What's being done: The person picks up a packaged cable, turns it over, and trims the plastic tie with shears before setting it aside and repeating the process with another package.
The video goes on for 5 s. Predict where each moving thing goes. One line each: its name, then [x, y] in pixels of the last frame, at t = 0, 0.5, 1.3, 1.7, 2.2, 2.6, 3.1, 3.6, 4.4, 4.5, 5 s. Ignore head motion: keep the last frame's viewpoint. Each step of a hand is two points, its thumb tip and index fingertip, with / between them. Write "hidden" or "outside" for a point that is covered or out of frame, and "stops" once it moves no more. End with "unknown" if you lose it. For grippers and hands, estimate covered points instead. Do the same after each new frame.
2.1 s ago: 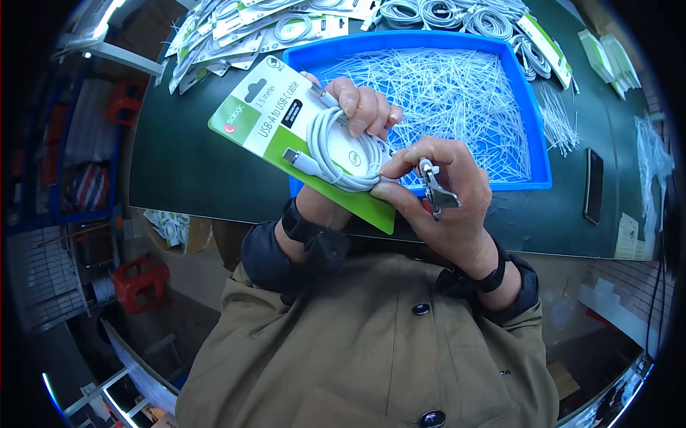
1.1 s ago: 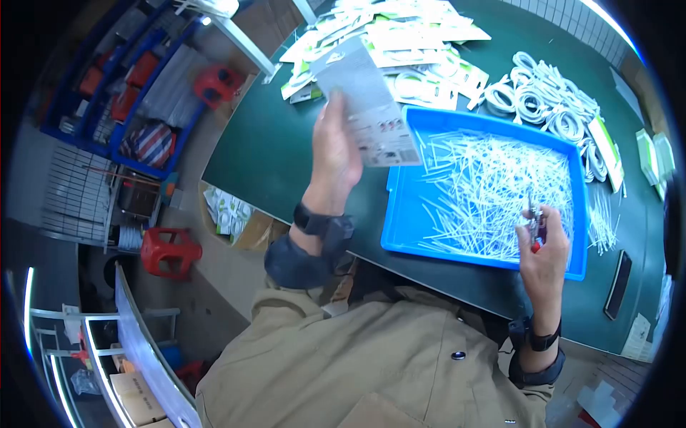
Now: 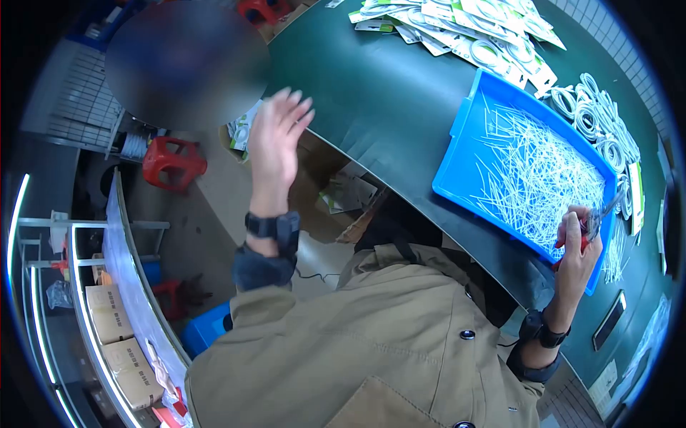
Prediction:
red-handled metal shears: [592, 225] [543, 196] [541, 199] [547, 209] [582, 241] [599, 260] [633, 189] [575, 100] [594, 158] [588, 164] [531, 206]
cable on green-white card: [495, 18] [495, 18] [495, 18] [495, 18] [495, 18] [495, 18] [495, 18] [495, 18] [501, 21] [504, 12] [515, 18]
left hand: [269, 103]/[289, 95] [551, 5]/[552, 2] [584, 64]/[588, 65] [627, 118]/[626, 112] [630, 134]/[629, 135] [640, 164]/[637, 167] [589, 211]/[589, 208] [543, 103]/[539, 98] [495, 35]/[501, 18] [498, 26]/[502, 10] [506, 3]/outside
right hand: [569, 215]/[567, 207] [489, 189]/[509, 176] [508, 195]/[503, 181] [519, 202]/[519, 191] [564, 245]/[568, 217] [594, 256]/[585, 231] [626, 177]/[621, 188] [545, 108]/[569, 106] [579, 173]/[593, 146] [571, 176]/[588, 150] [520, 225]/[555, 184]

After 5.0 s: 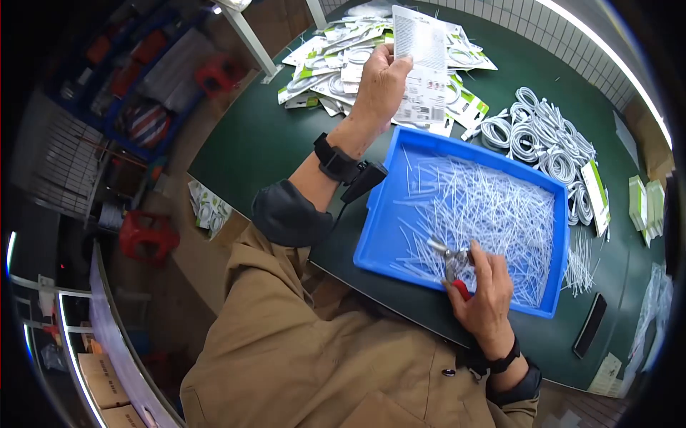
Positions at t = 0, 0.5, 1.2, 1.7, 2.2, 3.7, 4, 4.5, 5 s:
red-handled metal shears: [454, 264] [513, 210] [508, 208] [500, 208] [476, 229] [473, 254] [473, 259] [504, 249] [436, 257]
cable on green-white card: [419, 68] [456, 148] [467, 159] [465, 161] [447, 177] [446, 181] [446, 183] [425, 140] [349, 176]
left hand: [406, 56]/[408, 49] [450, 122]/[459, 116] [459, 142]/[465, 129] [463, 152]/[470, 136] [440, 160]/[450, 154] [424, 151]/[441, 151] [421, 155]/[437, 154] [408, 133]/[414, 127] [366, 116]/[382, 171]
right hand: [450, 281]/[475, 239] [496, 237]/[528, 190] [493, 239]/[529, 198] [483, 236]/[523, 190] [462, 256]/[492, 214] [467, 283]/[495, 235] [467, 286]/[495, 241] [490, 279]/[518, 231] [448, 293]/[453, 240]

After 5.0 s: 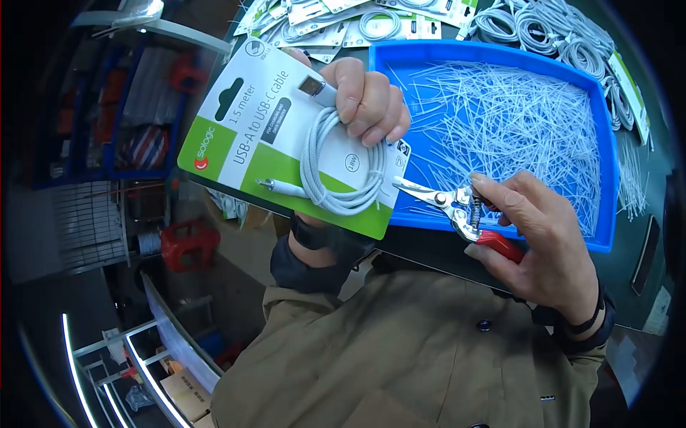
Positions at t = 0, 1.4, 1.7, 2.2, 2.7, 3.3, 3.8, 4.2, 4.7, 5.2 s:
red-handled metal shears: [459, 207] [468, 175] [476, 176] [464, 179] [512, 174] [539, 153] [552, 144] [552, 133] [510, 165] [503, 164]
cable on green-white card: [298, 141] [349, 171] [349, 175] [350, 178] [249, 197] hidden hidden hidden hidden hidden
cable on green-white card: outside outside outside outside outside outside outside outside [407, 105] [433, 119]
left hand: [289, 57]/[336, 119] [318, 88]/[384, 142] [319, 91]/[381, 151] [320, 99]/[382, 157] [206, 145]/[246, 174] [186, 138]/[206, 142] [376, 3]/outside outside [375, 75]/[391, 53] [412, 104]/[422, 74]
right hand: [484, 249]/[476, 181] [436, 224]/[456, 171] [438, 214]/[457, 177] [437, 213]/[448, 181] [485, 198]/[496, 174] [520, 173]/[531, 145] [535, 175]/[542, 123] [546, 163]/[542, 120] [503, 210]/[520, 131] [500, 202]/[522, 134]

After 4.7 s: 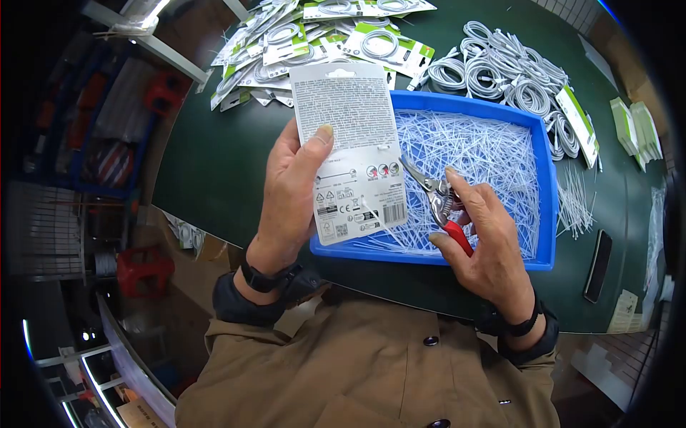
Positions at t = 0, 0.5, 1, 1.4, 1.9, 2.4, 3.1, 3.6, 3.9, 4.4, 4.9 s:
red-handled metal shears: [439, 200] [434, 200] [439, 225] [432, 224] [442, 235] [434, 231] [472, 229] [397, 247] [388, 242] [401, 247] [422, 229]
cable on green-white card: [349, 153] [368, 165] [406, 180] [409, 181] [370, 163] [378, 165] [351, 132] [259, 195] [269, 194] [290, 201] [290, 203]
left hand: [326, 128]/[341, 108] [352, 153]/[365, 127] [383, 157]/[405, 144] [394, 160]/[407, 146] [327, 136]/[359, 125] [334, 142]/[364, 131] [313, 126]/[334, 117] [262, 116]/[289, 181] [275, 113]/[296, 182] [292, 122]/[328, 198] [290, 130]/[315, 190]
right hand: [435, 240]/[449, 171] [433, 233]/[451, 174] [440, 260]/[454, 200] [435, 256]/[446, 198] [446, 264]/[455, 209] [440, 262]/[448, 208] [461, 257]/[478, 199] [416, 278]/[404, 223] [410, 276]/[395, 221] [430, 272]/[408, 223] [424, 254]/[422, 213]

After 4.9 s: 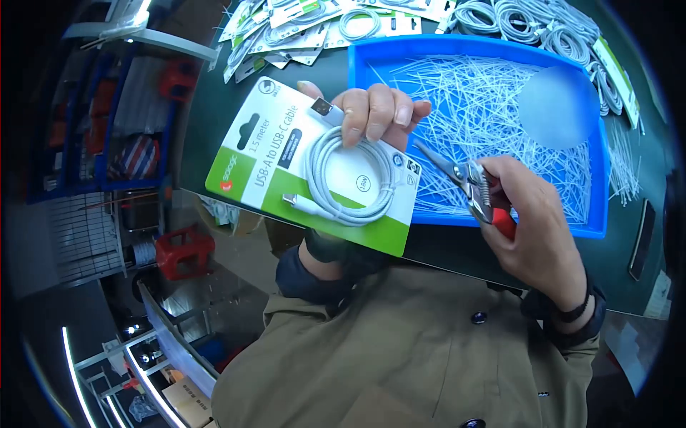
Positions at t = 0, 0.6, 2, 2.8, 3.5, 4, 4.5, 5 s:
red-handled metal shears: [474, 187] [481, 203] [543, 138] [506, 150] [486, 155] [506, 190] [506, 194] [502, 205]
cable on green-white card: [316, 166] [373, 178] hidden hidden hidden hidden hidden hidden
cable on green-white card: outside outside [289, 1] [341, 95] [436, 177] [443, 179] [438, 168] [444, 175]
left hand: [306, 83]/[343, 147] [361, 123]/[379, 167] outside [281, 47]/[321, 44] [411, 111]/[439, 105] [417, 113]/[439, 107] [387, 114]/[417, 107] [401, 119]/[430, 108]
right hand: [475, 217]/[473, 169] [446, 219]/[457, 202] [518, 152]/[529, 104] [495, 190]/[503, 110] [494, 192]/[500, 128] [505, 220]/[517, 161] [501, 231]/[519, 171] [498, 237]/[519, 183]

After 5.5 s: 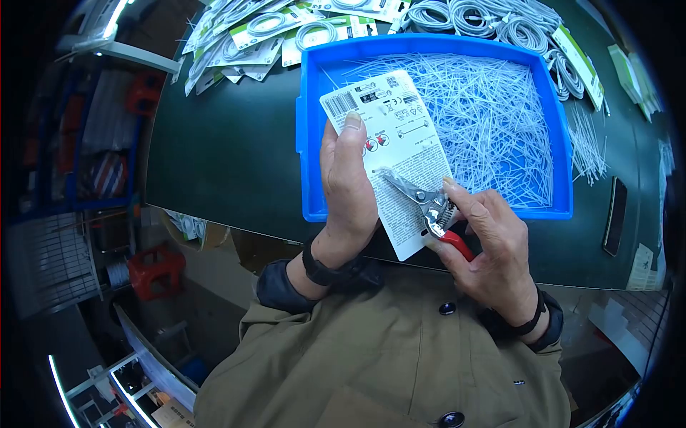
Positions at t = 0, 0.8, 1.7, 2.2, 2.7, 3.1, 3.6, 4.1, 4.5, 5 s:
red-handled metal shears: [433, 209] [425, 201] [456, 185] [367, 202] [372, 195] [431, 155] [452, 133] [513, 120] [489, 149] [510, 139]
cable on green-white card: [390, 163] [388, 148] [270, 175] [278, 179] [295, 190] [335, 188] [398, 189] [401, 194] [384, 179] [238, 210]
left hand: [345, 116]/[377, 102] [337, 116]/[366, 101] [264, 112]/[289, 134] [270, 124]/[311, 134] [284, 133]/[336, 142] [335, 116]/[370, 139] [385, 103]/[437, 125] [368, 99]/[414, 137] [336, 98]/[345, 115] [179, 179]/[216, 172]
right hand: [438, 245]/[446, 181] [428, 239]/[435, 176] [454, 231]/[457, 148] [402, 249]/[372, 166] [416, 228]/[376, 160] [429, 188]/[418, 126] [415, 175]/[428, 125] [426, 195]/[441, 148] [415, 205]/[438, 168] [458, 197]/[464, 158]

